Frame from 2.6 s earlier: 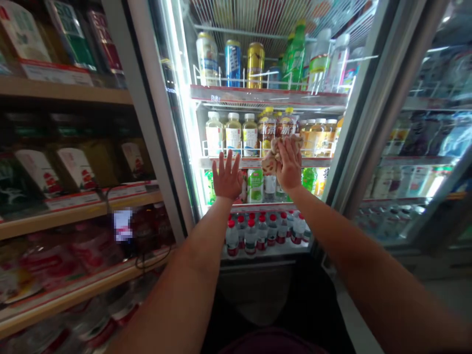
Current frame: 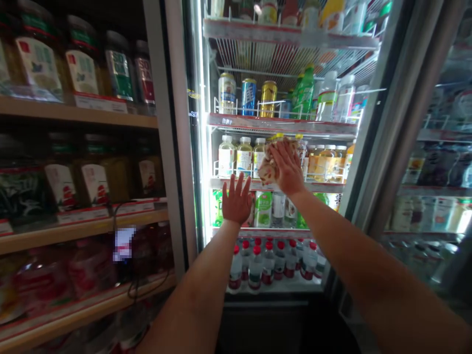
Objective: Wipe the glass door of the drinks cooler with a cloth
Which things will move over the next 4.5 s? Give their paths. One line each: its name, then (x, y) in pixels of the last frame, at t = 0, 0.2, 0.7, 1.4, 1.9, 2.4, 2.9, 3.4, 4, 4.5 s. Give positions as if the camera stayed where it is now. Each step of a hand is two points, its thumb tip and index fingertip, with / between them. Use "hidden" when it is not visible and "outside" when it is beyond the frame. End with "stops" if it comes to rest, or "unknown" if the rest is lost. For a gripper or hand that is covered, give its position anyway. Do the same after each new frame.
patterned beige cloth: (277, 160) (287, 183) (280, 155) (281, 173) (253, 179) (256, 175) (266, 147) (259, 117) (268, 128) (273, 127)
left hand: (249, 194)/(250, 178) (249, 194)/(250, 178) (249, 194)/(250, 178) (249, 194)/(250, 178) (256, 196)/(250, 174) (263, 186)/(272, 173) (268, 158)/(277, 146) (262, 125)/(269, 116) (266, 142)/(275, 135) (275, 145)/(286, 131)
right hand: (275, 164)/(269, 146) (285, 183)/(280, 166) (278, 158)/(275, 138) (279, 176)/(276, 160) (251, 189)/(243, 172) (280, 180)/(276, 164) (285, 183)/(279, 168) (285, 183)/(279, 168) (285, 183)/(278, 168) (286, 183)/(284, 168)

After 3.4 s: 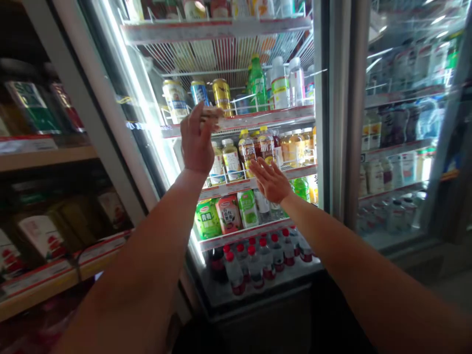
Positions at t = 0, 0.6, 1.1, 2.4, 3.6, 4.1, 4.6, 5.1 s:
patterned beige cloth: (207, 121) (222, 130) (226, 128) (224, 168) (246, 204) (241, 195) (231, 192) (246, 204)
left hand: (213, 129)/(218, 118) (225, 145)/(232, 135) (234, 145)/(241, 129) (231, 184)/(235, 167) (247, 217)/(256, 203) (245, 211)/(253, 196) (238, 204)/(245, 188) (249, 216)/(257, 203)

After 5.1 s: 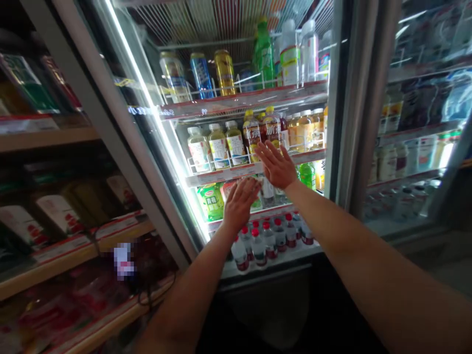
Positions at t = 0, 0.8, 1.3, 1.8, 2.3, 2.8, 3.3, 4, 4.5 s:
patterned beige cloth: (250, 188) (255, 198) (248, 188) (243, 178) (232, 159) (235, 135) (232, 149) (253, 193) (278, 208)
left hand: (253, 200)/(261, 187) (254, 209)/(263, 197) (253, 201)/(261, 188) (249, 191)/(255, 176) (239, 173)/(243, 156) (242, 150)/(247, 132) (238, 163)/(243, 144) (256, 206)/(265, 194) (278, 218)/(286, 211)

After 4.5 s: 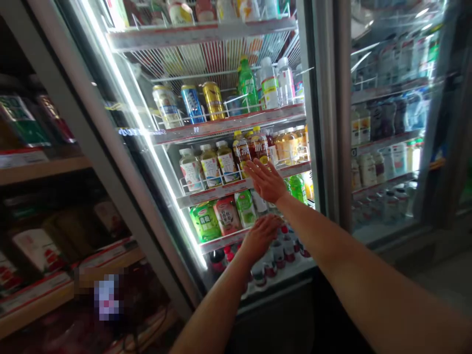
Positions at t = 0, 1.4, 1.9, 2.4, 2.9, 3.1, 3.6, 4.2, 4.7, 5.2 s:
patterned beige cloth: (273, 222) (235, 189) (225, 172) (243, 197) (241, 205) (240, 199) (258, 234) (250, 222) (253, 209) (198, 203)
left hand: (273, 233)/(280, 225) (241, 197)/(247, 183) (232, 179)/(233, 164) (246, 208)/(253, 195) (252, 216)/(246, 197) (241, 216)/(228, 199) (222, 204)/(216, 188) (225, 209)/(218, 194) (238, 231)/(236, 217) unknown
right hand: (254, 180)/(243, 168) (254, 180)/(243, 167) (254, 181)/(244, 167) (254, 181)/(244, 167) (255, 185)/(246, 168) (245, 215)/(239, 199) (261, 240)/(251, 236) (252, 228)/(241, 223) (249, 216)/(241, 205) (207, 217)/(188, 207)

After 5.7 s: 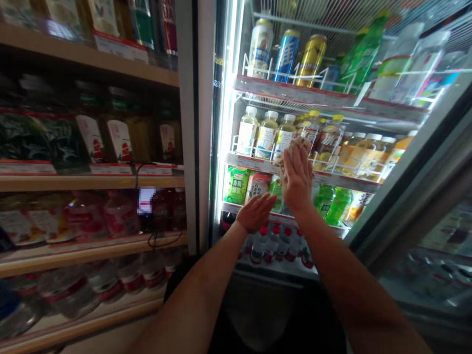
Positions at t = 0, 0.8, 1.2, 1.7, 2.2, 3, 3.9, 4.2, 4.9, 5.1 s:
patterned beige cloth: (296, 157) (286, 210) (280, 216) (281, 220) (276, 224) (285, 206) (283, 176) (282, 181) (282, 184) (280, 180)
left hand: (268, 212)/(276, 202) (267, 210)/(273, 197) (267, 210)/(272, 196) (267, 209)/(272, 195) (267, 210)/(272, 195) (268, 210)/(272, 195) (267, 209)/(270, 195) stops
right hand: (283, 172)/(281, 153) (286, 214)/(281, 199) (284, 227)/(274, 214) (284, 231)/(273, 219) (280, 235)/(267, 224) (284, 222)/(274, 210) (282, 191)/(274, 175) (282, 193)/(272, 178) (280, 194)/(271, 180) (281, 190)/(272, 176)

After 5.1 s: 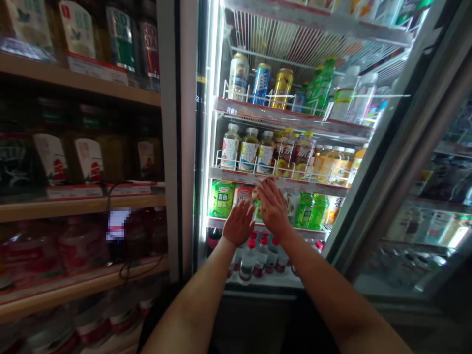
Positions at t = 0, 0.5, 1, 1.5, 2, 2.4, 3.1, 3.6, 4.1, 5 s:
patterned beige cloth: (265, 192) (271, 195) (270, 201) (256, 245) (274, 218) (311, 211) (286, 205) (287, 161) (272, 119) (249, 220)
left hand: (253, 221)/(255, 205) (253, 220)/(254, 205) (252, 220)/(253, 205) (251, 220)/(253, 204) (251, 220)/(253, 205) (250, 220)/(253, 204) (249, 204)/(254, 189) (246, 170)/(249, 150) stops
right hand: (266, 202)/(257, 188) (269, 207)/(261, 194) (269, 214)/(260, 201) (258, 256)/(246, 249) (275, 227)/(263, 219) (306, 214)/(312, 199) (284, 214)/(279, 199) (285, 173)/(280, 154) (268, 137)/(258, 116) (255, 229)/(240, 223)

